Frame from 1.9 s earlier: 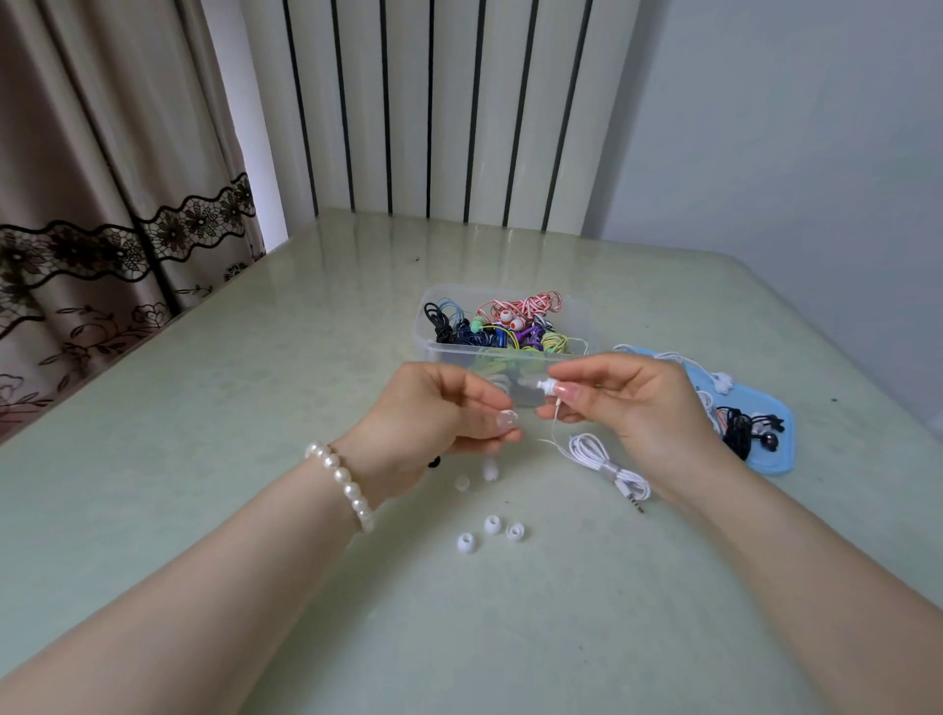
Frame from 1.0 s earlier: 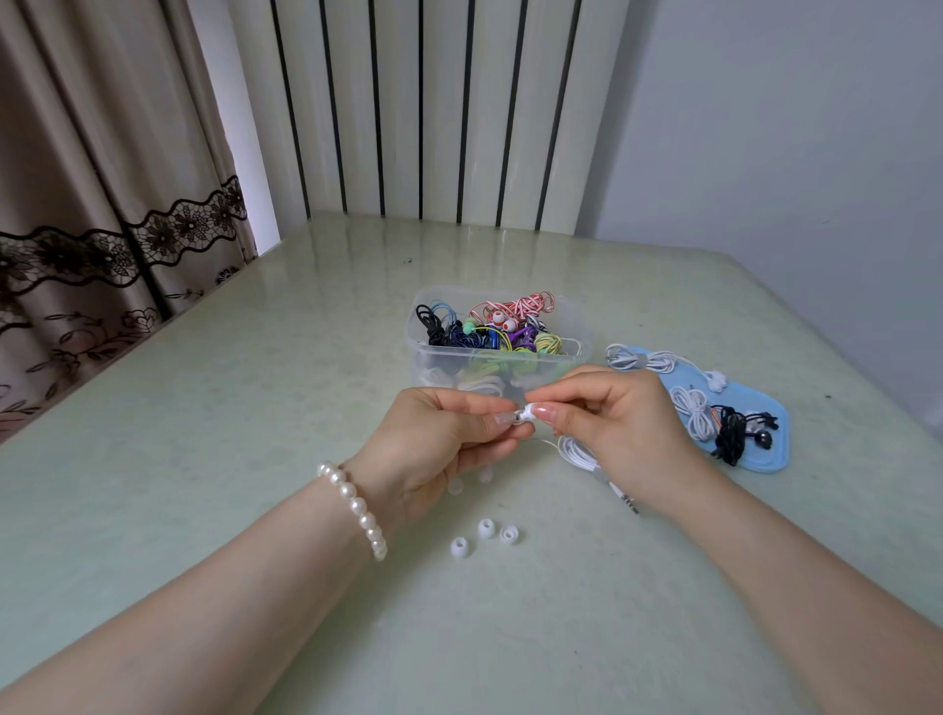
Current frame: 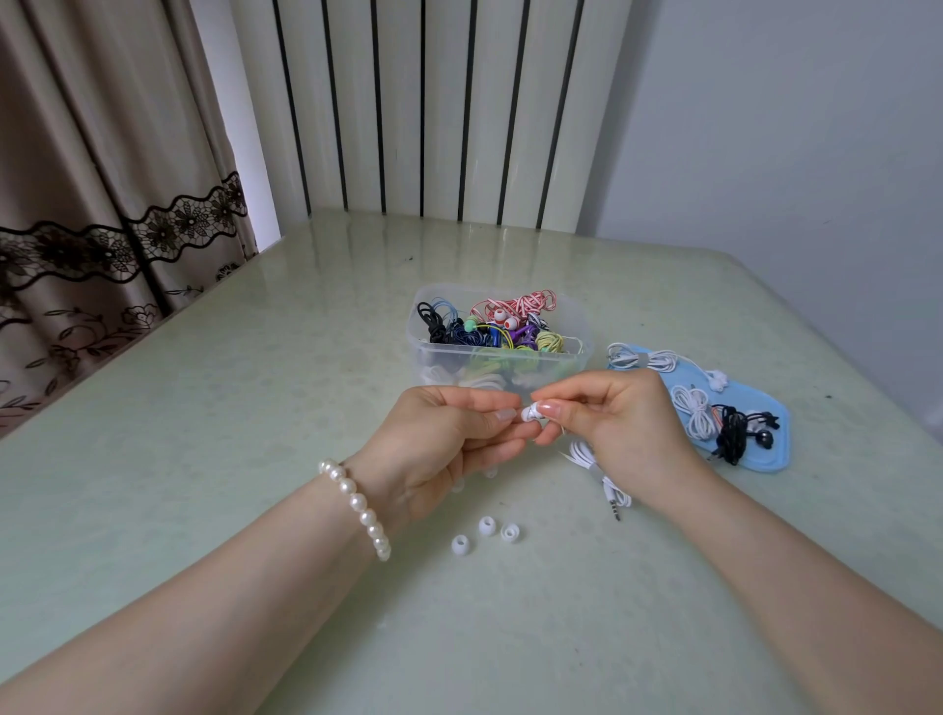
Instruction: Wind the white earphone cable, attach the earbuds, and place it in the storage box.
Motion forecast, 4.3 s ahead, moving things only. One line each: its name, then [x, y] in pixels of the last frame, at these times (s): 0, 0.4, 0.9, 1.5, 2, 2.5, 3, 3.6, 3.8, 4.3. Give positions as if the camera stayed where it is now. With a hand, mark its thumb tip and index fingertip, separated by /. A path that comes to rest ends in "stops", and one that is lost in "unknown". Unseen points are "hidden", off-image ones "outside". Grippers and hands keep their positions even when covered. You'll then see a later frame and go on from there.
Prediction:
white earphones with grey strap: [594, 466] [577, 456] [597, 464] [600, 467] [590, 428] [618, 216] [518, 311] [529, 335] stops
white coiled earphones: [694, 410] [694, 410] [694, 410] [694, 410] [694, 410] [694, 410] [694, 410] [694, 410] [694, 410] [712, 423]
white silicone ear tip: [525, 414] [527, 408] [541, 394] [572, 440] [554, 497] hidden hidden hidden hidden hidden
left hand: [508, 427]/[524, 409] [508, 423]/[527, 403] [513, 414]/[530, 392] [480, 395]/[491, 387] [474, 393]/[482, 392] [483, 394]/[493, 388] [484, 396]/[495, 395] [488, 406]/[499, 405] [499, 423]/[512, 420] [496, 421]/[506, 416]
right hand: [538, 407]/[530, 401] [533, 406]/[524, 398] [550, 388]/[546, 382] [569, 437]/[569, 415] [594, 445]/[565, 414] [609, 233]/[614, 183] [536, 333]/[524, 296] [580, 308]/[566, 294] [644, 339]/[642, 333] [674, 402]/[685, 387]

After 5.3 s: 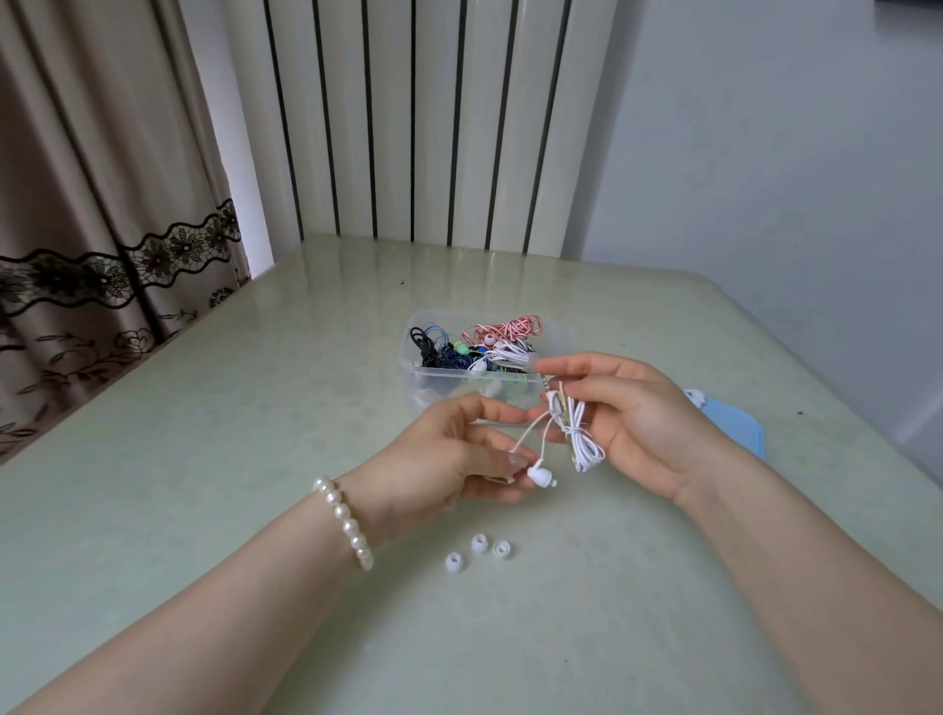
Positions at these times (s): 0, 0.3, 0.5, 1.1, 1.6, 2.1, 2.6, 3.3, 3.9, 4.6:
white coiled earphones: [572, 431] [592, 460] [562, 450] [553, 451] [575, 467] [575, 477] [579, 483] [579, 472] [557, 465] [557, 465]
translucent silicone ear tip: [449, 503] [449, 503] [449, 503] [449, 503] [457, 497] [511, 442] [516, 438] [511, 431] [512, 438] [513, 438]
left hand: [518, 471]/[529, 428] [502, 451]/[506, 425] [499, 451]/[498, 426] [474, 473]/[475, 466] [464, 492]/[462, 488] [517, 449]/[524, 441] [514, 449]/[522, 441] [505, 439]/[509, 431] stops
right hand: [560, 397]/[532, 377] [572, 428]/[530, 432] [500, 455]/[497, 458] [514, 447]/[511, 445] [530, 436]/[528, 435] [518, 433]/[515, 422] [520, 433]/[509, 420] [520, 431]/[514, 414] [517, 434]/[512, 426] [522, 431]/[514, 426]

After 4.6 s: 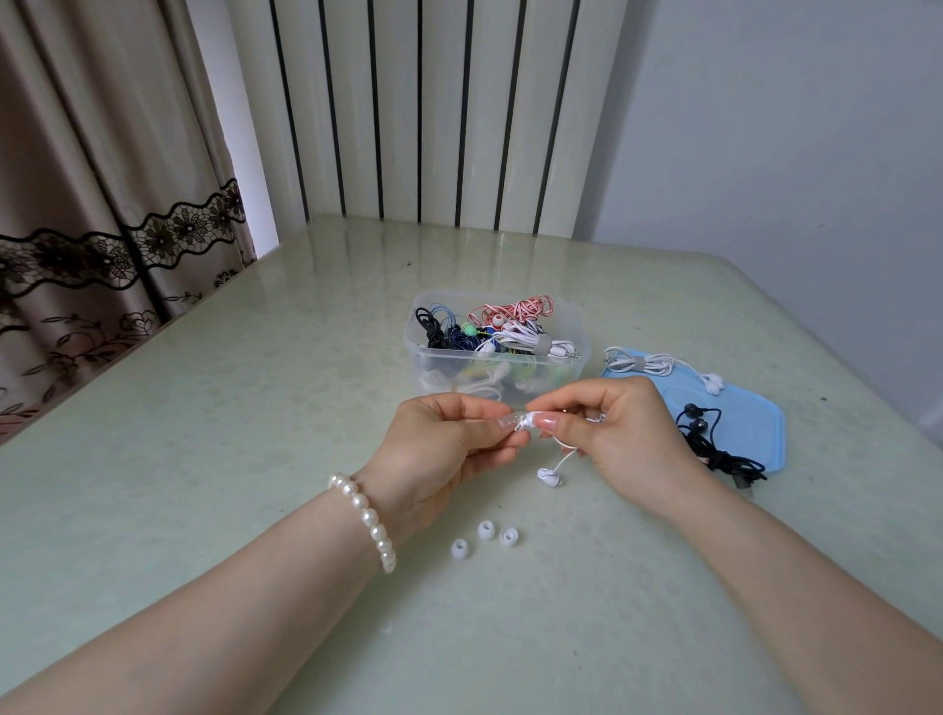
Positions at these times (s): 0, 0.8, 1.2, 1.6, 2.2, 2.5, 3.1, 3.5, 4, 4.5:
white coiled earphones: [567, 450] [567, 449] [565, 450] [563, 449] [591, 466] [594, 464] [593, 470] [590, 474] [590, 448] [587, 472]
translucent silicone ear tip: [522, 422] [521, 424] [525, 423] [526, 420] [530, 415] [533, 402] [534, 407] [530, 407] [547, 368] [541, 409]
left hand: [513, 428]/[515, 420] [513, 424]/[521, 422] [515, 425]/[525, 426] [513, 425]/[531, 422] [517, 422]/[534, 412] [510, 413]/[526, 399] [528, 416]/[542, 413] [527, 420]/[541, 417] [534, 387]/[564, 416] [521, 452]/[520, 430]
right hand: [530, 415]/[522, 409] [529, 416]/[525, 414] [531, 418]/[525, 416] [532, 417]/[526, 413] [540, 412]/[533, 406] [542, 399]/[537, 395] [544, 408]/[527, 409] [541, 413]/[525, 410] [560, 383]/[542, 367] [540, 428]/[552, 416]

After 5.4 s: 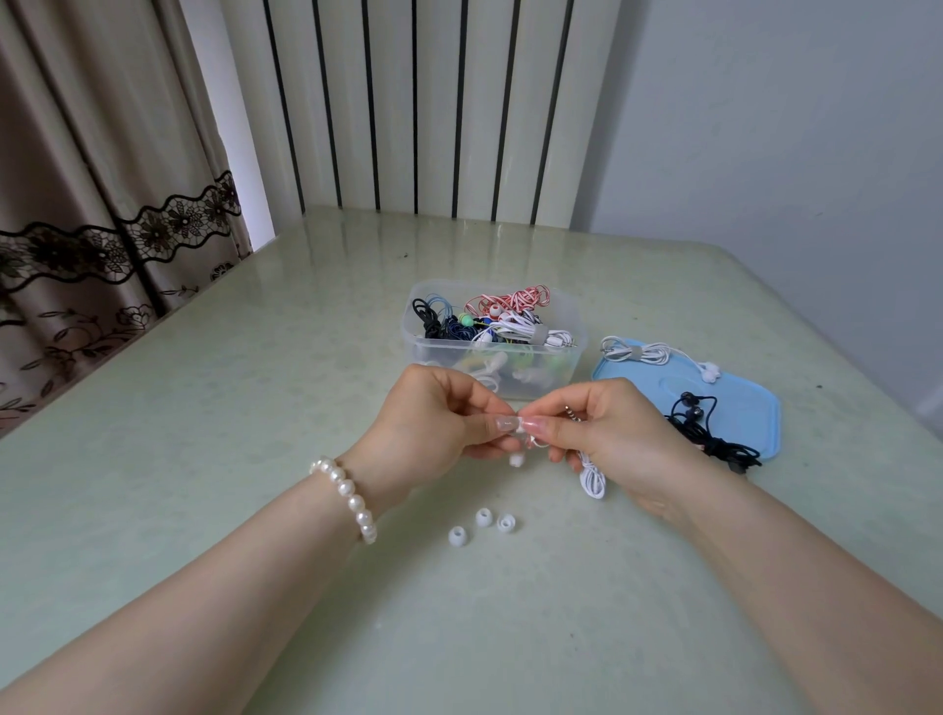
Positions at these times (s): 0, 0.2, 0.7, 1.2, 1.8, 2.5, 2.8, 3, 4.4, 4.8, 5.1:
white coiled earphones: [591, 472] [608, 459] [615, 462] [620, 469] [605, 452] [572, 415] [571, 415] [572, 414] [582, 447] stops
translucent silicone ear tip: [516, 460] [536, 435] [542, 435] [546, 444] [551, 456] [547, 453] [546, 453] [547, 453] [539, 466] [529, 459] [531, 460]
white silicone ear tip: [507, 522] [507, 522] [512, 527] [521, 409] [522, 405] [525, 413] [526, 416] [528, 416] [525, 395] [530, 384] [523, 379]
left hand: [511, 424]/[511, 428] [528, 443]/[512, 446] [515, 522]/[519, 523] [508, 421]/[520, 410] [510, 415]/[515, 407] [513, 420]/[520, 412] [518, 423]/[528, 413] [519, 422]/[533, 413] [521, 411]/[536, 406] [526, 400]/[531, 397] [516, 387]/[524, 381]
right hand: [517, 426]/[512, 423] [545, 402]/[537, 401] [545, 410]/[539, 413] [539, 414]/[535, 417] [530, 402]/[528, 398] [530, 410]/[527, 408] [531, 412]/[526, 412] [533, 410]/[527, 411] [539, 401]/[519, 396] [539, 393]/[521, 388] [537, 390]/[522, 388]

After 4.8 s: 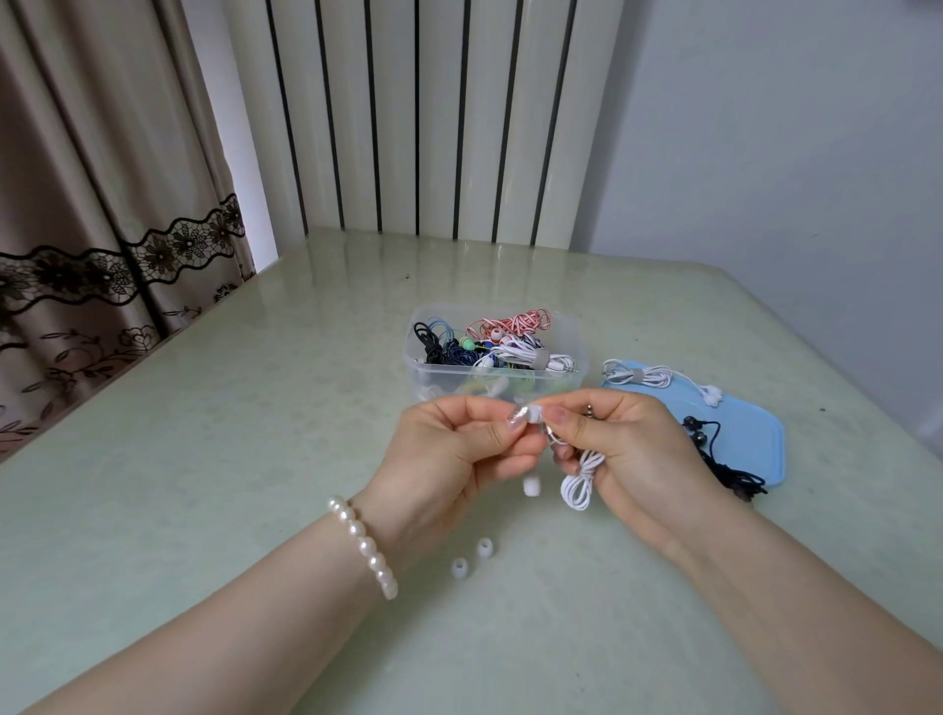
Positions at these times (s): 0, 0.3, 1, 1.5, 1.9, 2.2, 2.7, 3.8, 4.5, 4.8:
white coiled earphones: [581, 478] [580, 478] [592, 471] [600, 471] [598, 466] [595, 407] [460, 305] [426, 346] [439, 341] [439, 341]
translucent silicone ear tip: [532, 489] [534, 490] [543, 484] [554, 477] [547, 473] [551, 426] [430, 328] hidden hidden hidden
white silicone ear tip: [532, 413] [525, 407] [525, 419] [541, 406] [544, 403] [538, 339] [423, 259] hidden hidden hidden
left hand: [529, 428]/[533, 425] [518, 415]/[526, 409] [523, 426]/[534, 431] [519, 429]/[539, 383] [523, 429]/[550, 394] [474, 382]/[494, 356] [421, 396]/[439, 390] [414, 401]/[436, 394] [508, 471]/[513, 471] [526, 502]/[524, 498]
right hand: [541, 423]/[524, 417] [539, 419]/[524, 416] [527, 418]/[525, 414] [547, 405]/[541, 405] [551, 403]/[543, 400] [551, 346]/[542, 344] [425, 267]/[428, 266] [426, 333]/[438, 325] [583, 342]/[582, 336] [684, 418]/[689, 414]

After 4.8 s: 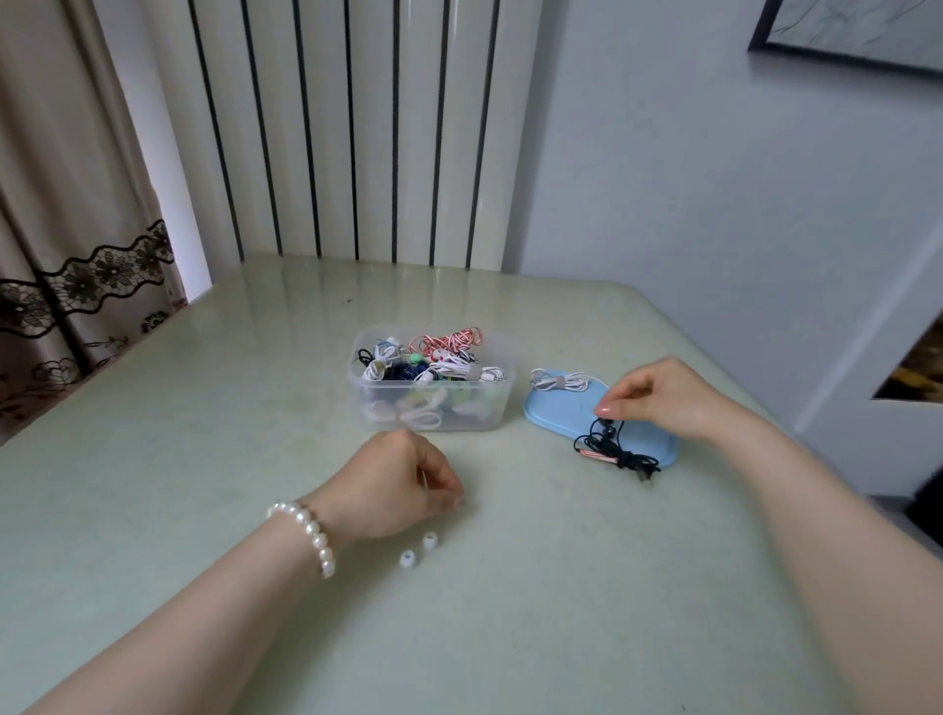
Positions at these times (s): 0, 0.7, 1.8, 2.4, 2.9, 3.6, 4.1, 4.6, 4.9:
white earphones with grey strap: [560, 380] [550, 378] [518, 394] [492, 476] [498, 472] [498, 464] stops
white silicone ear tip: [430, 541] [430, 541] [430, 541] [430, 541] [430, 541] [447, 449] [454, 434] [454, 420] [453, 426]
left hand: [465, 497]/[463, 494] [432, 466]/[439, 466] [445, 440]/[460, 425] [466, 472]/[456, 443] [456, 495]/[446, 475] [447, 460]/[447, 451] [453, 443]/[465, 439] [444, 434]/[454, 418] [444, 433]/[452, 423]
right hand: [595, 414]/[599, 411] [554, 383]/[553, 370] [484, 433]/[503, 395] [460, 466]/[451, 457] [473, 447]/[477, 450] [469, 438]/[477, 442] [459, 437]/[459, 440] [462, 419]/[455, 417] [460, 425]/[453, 423]

